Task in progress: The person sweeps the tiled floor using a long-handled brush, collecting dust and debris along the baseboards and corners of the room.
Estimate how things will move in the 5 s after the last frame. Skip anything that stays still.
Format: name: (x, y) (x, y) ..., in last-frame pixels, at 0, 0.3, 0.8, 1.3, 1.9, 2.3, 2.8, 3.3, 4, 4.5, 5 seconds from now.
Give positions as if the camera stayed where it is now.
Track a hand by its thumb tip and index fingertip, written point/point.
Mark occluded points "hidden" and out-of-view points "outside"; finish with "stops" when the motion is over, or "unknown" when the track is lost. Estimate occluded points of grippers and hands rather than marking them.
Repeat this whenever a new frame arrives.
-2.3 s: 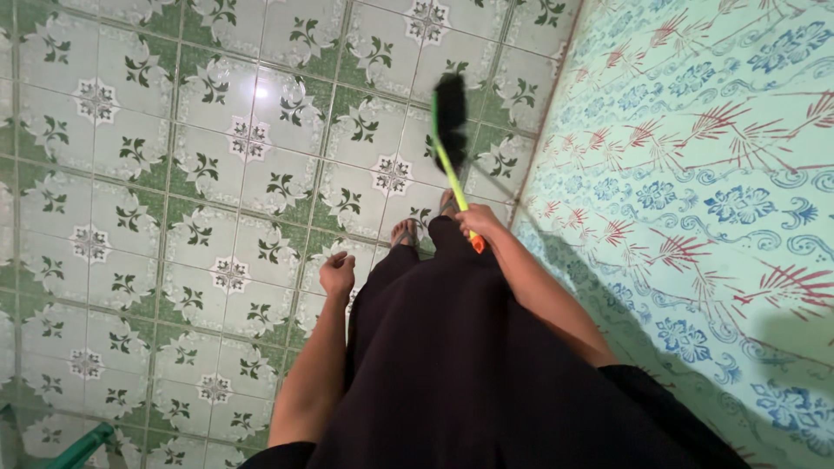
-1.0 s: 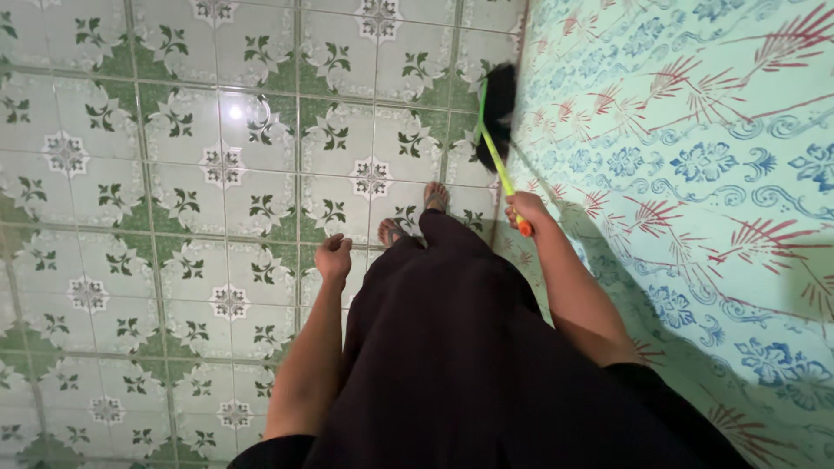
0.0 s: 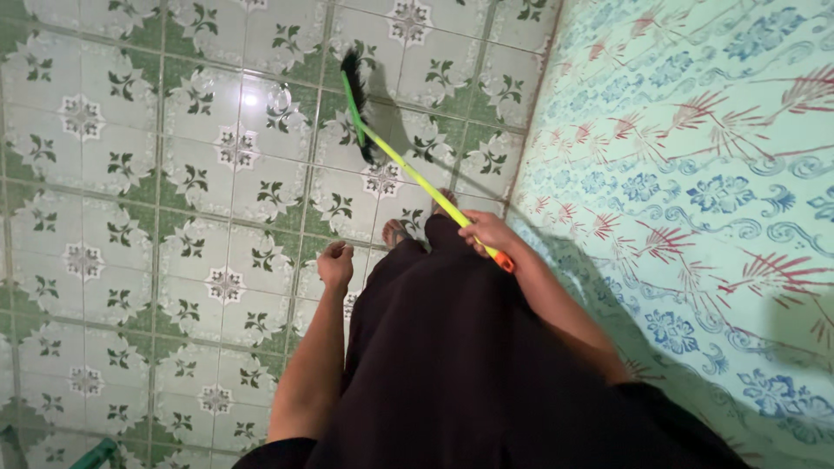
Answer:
broom with yellow-green handle and black bristles: (397, 159) (452, 174) (505, 178) (451, 168) (391, 171) (473, 170) (502, 172) (462, 148) (430, 181) (520, 191) (473, 167)
right hand: (462, 233)/(456, 219) (491, 259)/(494, 234) (526, 231)/(526, 228) (457, 219)/(455, 222) (450, 235)/(444, 225) (490, 244)/(492, 227) (515, 219)/(516, 219) (468, 198)/(469, 200) (482, 271)/(484, 246) (526, 255)/(524, 250) (471, 217)/(474, 222)

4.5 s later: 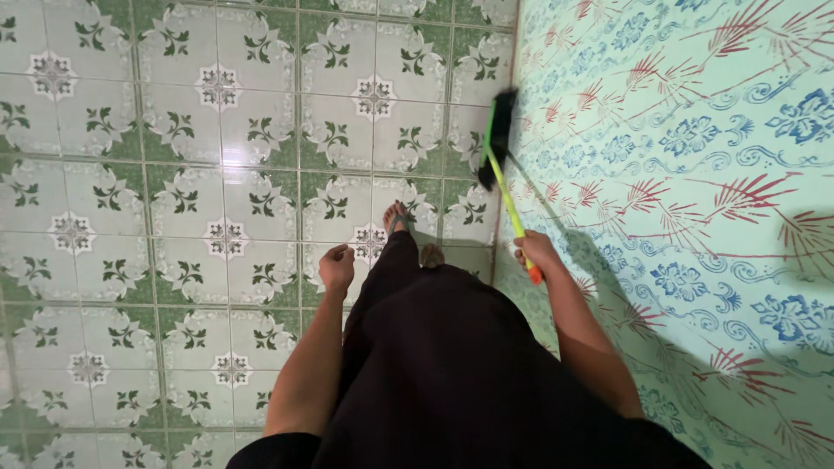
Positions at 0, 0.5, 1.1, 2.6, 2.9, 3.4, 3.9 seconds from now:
broom with yellow-green handle and black bristles: (502, 182) (454, 166) (395, 185) (416, 186) (389, 204) (478, 197) (495, 145)
left hand: (351, 248)/(345, 245) (346, 246)/(342, 244) (351, 250)/(346, 247) (351, 255)/(345, 251) (353, 265)/(346, 260) (360, 270)/(352, 265) (346, 259)/(340, 255)
right hand: (517, 242)/(515, 239) (459, 214)/(463, 219) (462, 250)/(455, 234) (446, 240)/(446, 238) (452, 261)/(448, 254) (510, 278)/(510, 256) (500, 195)/(502, 199)

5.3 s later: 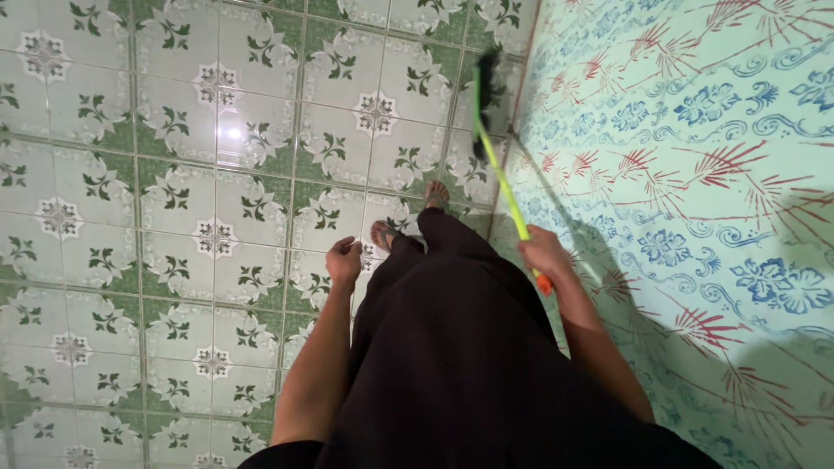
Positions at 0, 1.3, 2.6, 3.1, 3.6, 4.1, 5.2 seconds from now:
broom with yellow-green handle and black bristles: (498, 169) (419, 166) (415, 157) (406, 181) (496, 190) (489, 172) (473, 211)
left hand: (358, 244)/(352, 239) (356, 244)/(351, 240) (354, 252)/(349, 248) (356, 259)/(351, 254) (357, 260)/(351, 255) (352, 258)/(347, 253) (363, 261)/(358, 255)
right hand: (521, 245)/(523, 230) (484, 244)/(483, 220) (440, 209)/(443, 209) (470, 257)/(466, 232) (511, 252)/(509, 241) (496, 218)/(497, 221) (505, 301)/(513, 274)

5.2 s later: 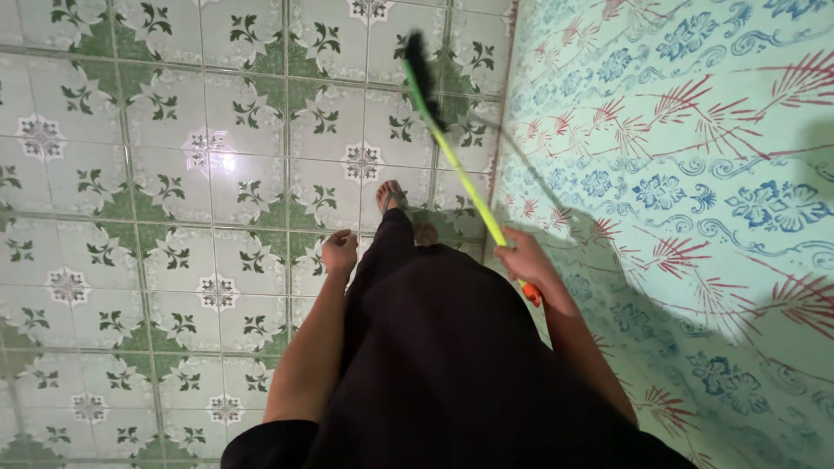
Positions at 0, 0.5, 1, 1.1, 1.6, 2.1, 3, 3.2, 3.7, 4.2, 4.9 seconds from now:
broom with yellow-green handle and black bristles: (456, 165) (481, 151) (398, 148) (391, 149) (464, 164) (485, 159) (398, 130) (428, 100) (508, 81) (471, 92) (394, 90)
left hand: (354, 234)/(349, 231) (344, 229)/(340, 226) (342, 226)/(337, 223) (342, 225)/(337, 222) (354, 228)/(350, 225) (349, 235)/(343, 230) (344, 198)/(339, 196) (344, 190)/(339, 189) (352, 185)/(347, 186) (349, 203)/(344, 204) (352, 203)/(347, 202)
right hand: (498, 251)/(503, 227) (496, 199)/(498, 201) (438, 194)/(437, 195) (442, 197)/(439, 195) (509, 238)/(508, 217) (503, 207)/(506, 208) (461, 182)/(457, 170) (482, 166)/(481, 152) (516, 125)/(517, 125) (457, 130)/(461, 138) (445, 133)/(448, 132)

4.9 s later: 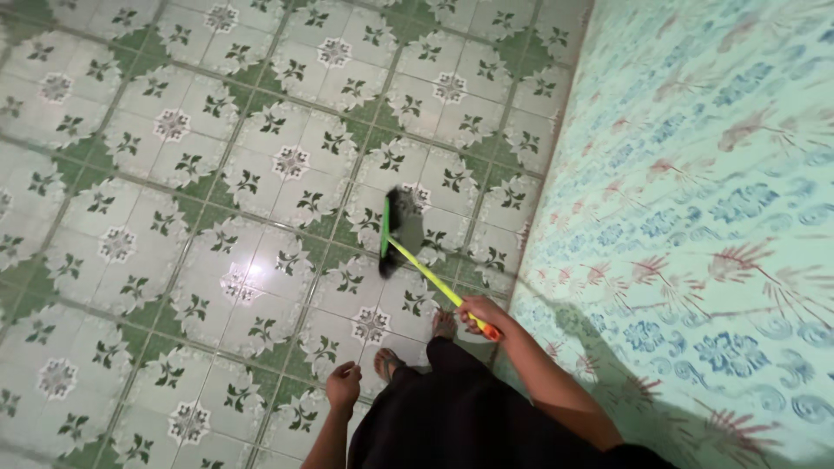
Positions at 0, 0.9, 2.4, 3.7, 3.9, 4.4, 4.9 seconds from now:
broom with yellow-green handle and black bristles: (417, 264) (484, 292) (500, 297) (425, 279) (465, 281) (491, 290) (438, 269)
left hand: (359, 360)/(355, 356) (359, 365)/(353, 360) (356, 365)/(354, 362) (345, 357)/(342, 354) (347, 359)/(344, 356) (343, 359)/(341, 356) (340, 370)/(337, 368)
right hand: (457, 309)/(460, 308) (479, 326)/(480, 334) (515, 341)/(516, 342) (478, 351)/(476, 331) (501, 359)/(502, 337) (501, 330)/(505, 335) (450, 314)/(452, 316)

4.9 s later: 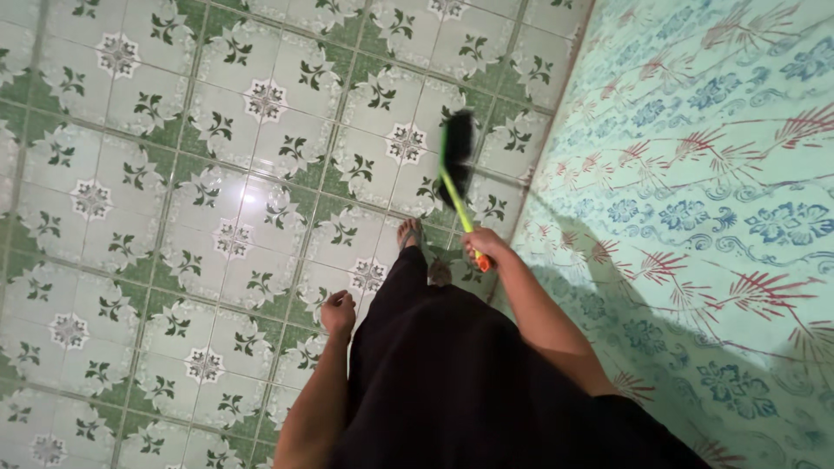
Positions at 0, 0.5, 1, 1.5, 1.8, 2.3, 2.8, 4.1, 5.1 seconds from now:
broom with yellow-green handle and black bristles: (452, 191) (442, 235) (515, 262) (486, 208) (433, 197) (443, 231) (523, 244) (413, 217) (523, 225)
right hand: (462, 239)/(465, 241) (486, 307)/(483, 289) (519, 316)/(521, 314) (475, 243)/(472, 245) (452, 246)/(453, 245) (486, 313)/(488, 290) (524, 303)/(526, 294) (465, 275)/(461, 259) (537, 270)/(535, 270)

